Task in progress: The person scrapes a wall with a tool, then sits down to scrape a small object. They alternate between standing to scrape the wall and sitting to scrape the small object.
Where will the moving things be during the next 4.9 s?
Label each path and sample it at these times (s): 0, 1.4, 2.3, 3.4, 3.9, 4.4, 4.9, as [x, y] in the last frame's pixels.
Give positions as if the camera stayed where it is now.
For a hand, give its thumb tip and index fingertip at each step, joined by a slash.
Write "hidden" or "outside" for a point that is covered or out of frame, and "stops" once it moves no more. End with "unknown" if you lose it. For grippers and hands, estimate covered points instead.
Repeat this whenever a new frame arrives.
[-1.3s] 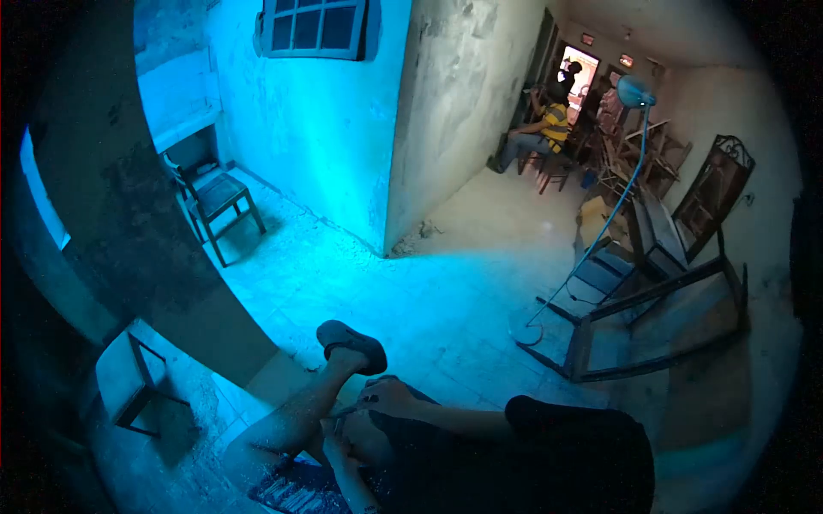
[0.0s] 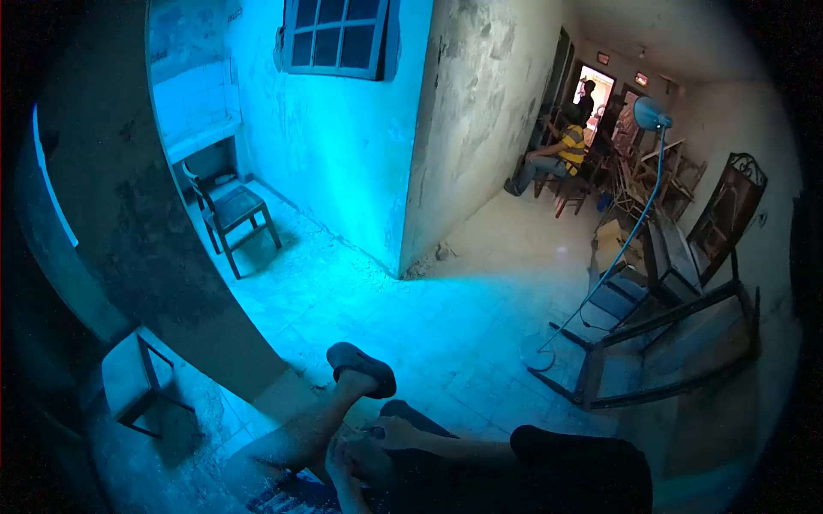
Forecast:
metal paint scraper: [365, 430] [363, 440] [368, 425] [381, 426] [396, 338] [410, 382] [410, 400]
left hand: [338, 442]/[336, 435] [354, 444]/[353, 439] [338, 442]/[341, 436] stops
right hand: [374, 440]/[369, 426] [373, 442]/[377, 432] [375, 429]/[375, 418] [394, 433]/[398, 426] [399, 363]/[408, 364] [411, 389]/[424, 386] [412, 412]/[425, 410]

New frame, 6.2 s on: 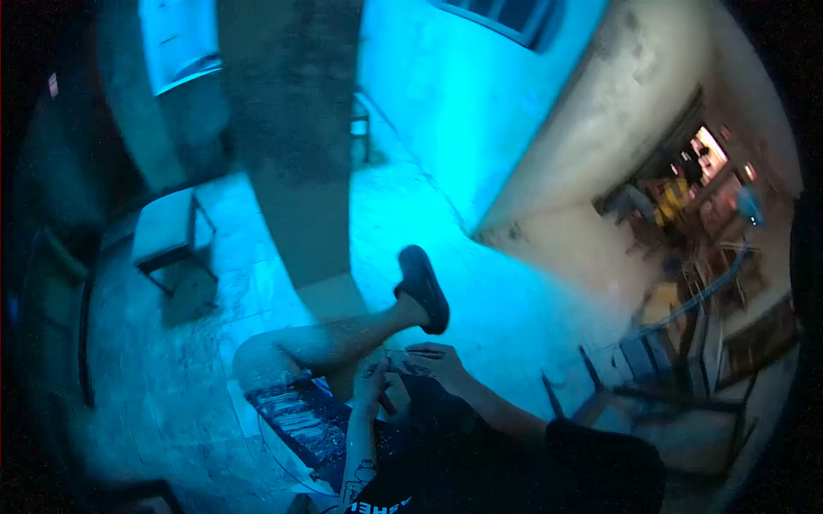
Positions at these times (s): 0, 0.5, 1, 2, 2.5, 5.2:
metal paint scraper: [404, 360] [377, 198] outside outside [320, 5] hidden
left hand: [384, 360]/[387, 361] [382, 366]/[382, 353] [382, 362]/[387, 357] [382, 359]/[386, 353] [382, 363]/[384, 356] [352, 361]/[356, 359]
right hand: [413, 355]/[409, 351] [375, 197]/[373, 200] outside outside outside [415, 431]/[400, 414]

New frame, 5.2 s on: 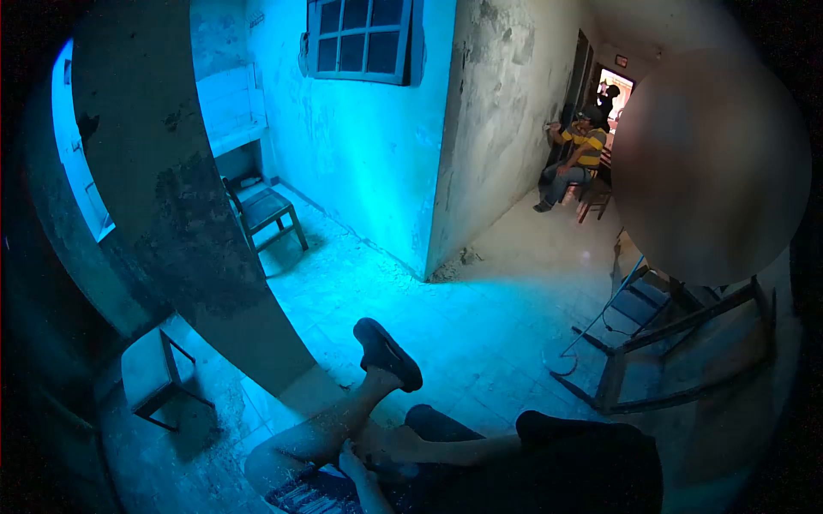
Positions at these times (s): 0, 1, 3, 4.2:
left hand: [347, 442]/[351, 438] [352, 432]/[369, 429] [344, 439]/[362, 436] [342, 438]/[362, 436]
right hand: [405, 486]/[386, 476] [354, 513]/[335, 504] [389, 466]/[371, 458] [364, 446]/[356, 442]

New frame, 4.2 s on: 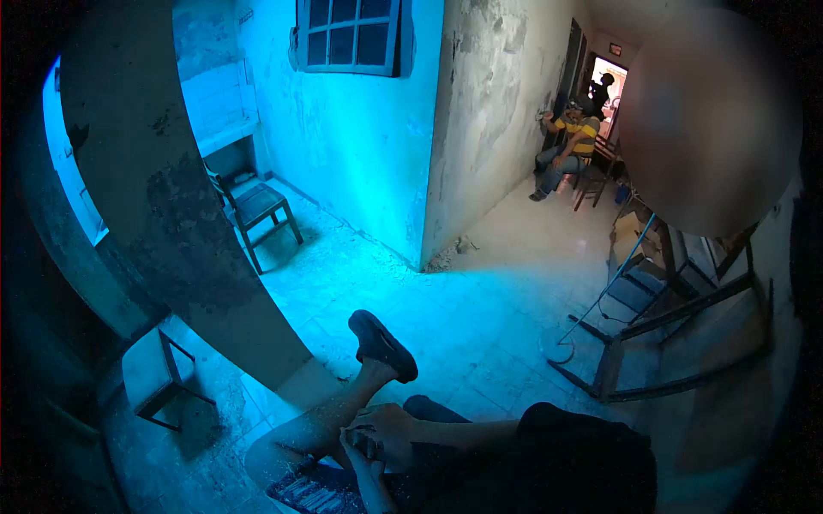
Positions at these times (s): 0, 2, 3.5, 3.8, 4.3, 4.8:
metal paint scraper: [359, 430] [228, 243] hidden hidden hidden hidden
right hand: [361, 438]/[353, 434] [236, 242]/[231, 238] [235, 360]/[238, 352] [349, 405]/[352, 400] [359, 411]/[362, 406] [367, 412]/[369, 407]

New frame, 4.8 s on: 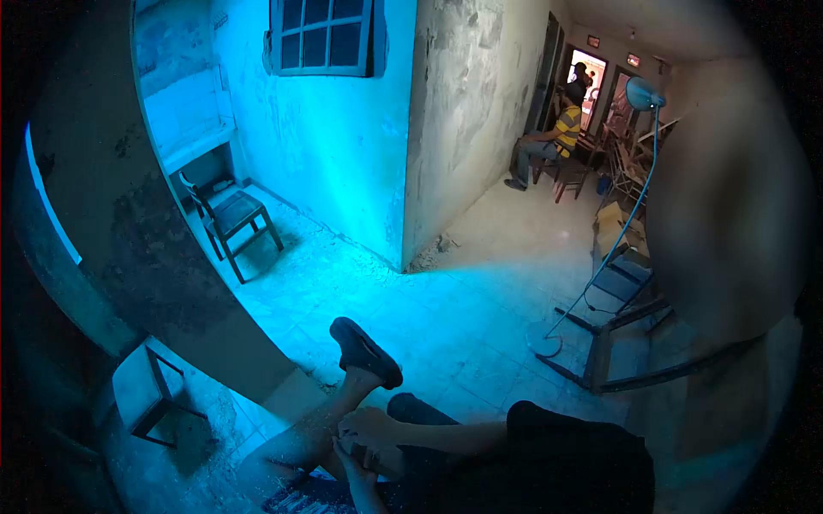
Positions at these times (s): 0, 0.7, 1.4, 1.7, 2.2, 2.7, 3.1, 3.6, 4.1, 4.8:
metal paint scraper: hidden hidden [123, 192] [122, 207] [124, 189] [124, 205] [119, 205] [110, 227] [109, 224] [117, 243]
right hand: [352, 424]/[354, 418] [369, 419]/[370, 414] [122, 191]/[128, 175] [122, 202]/[123, 189] [120, 188]/[128, 171] [128, 186]/[133, 169] [117, 201]/[123, 186] [112, 215]/[116, 196] [116, 209]/[120, 198] [121, 227]/[124, 213]

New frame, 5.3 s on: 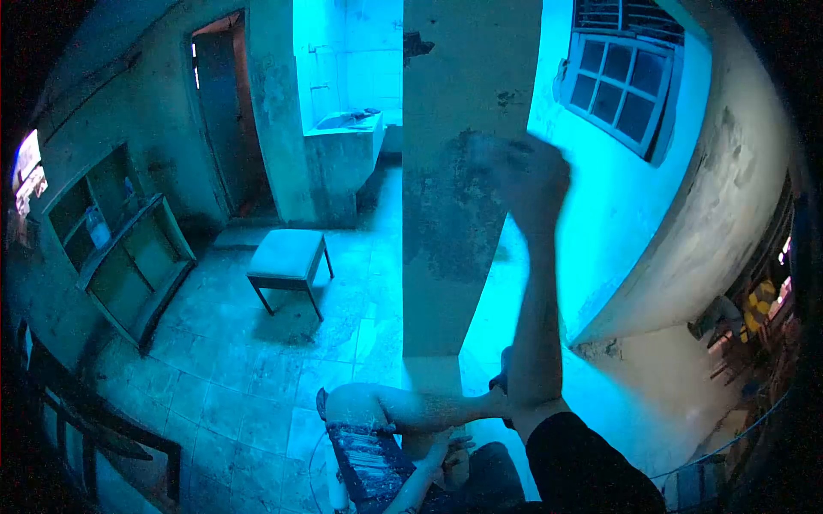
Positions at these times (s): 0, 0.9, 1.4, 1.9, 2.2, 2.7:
right hand: [471, 160]/[478, 155] [482, 437]/[488, 429] [478, 438]/[482, 436] [472, 440]/[473, 435] [470, 441]/[468, 434] [478, 391]/[482, 387]

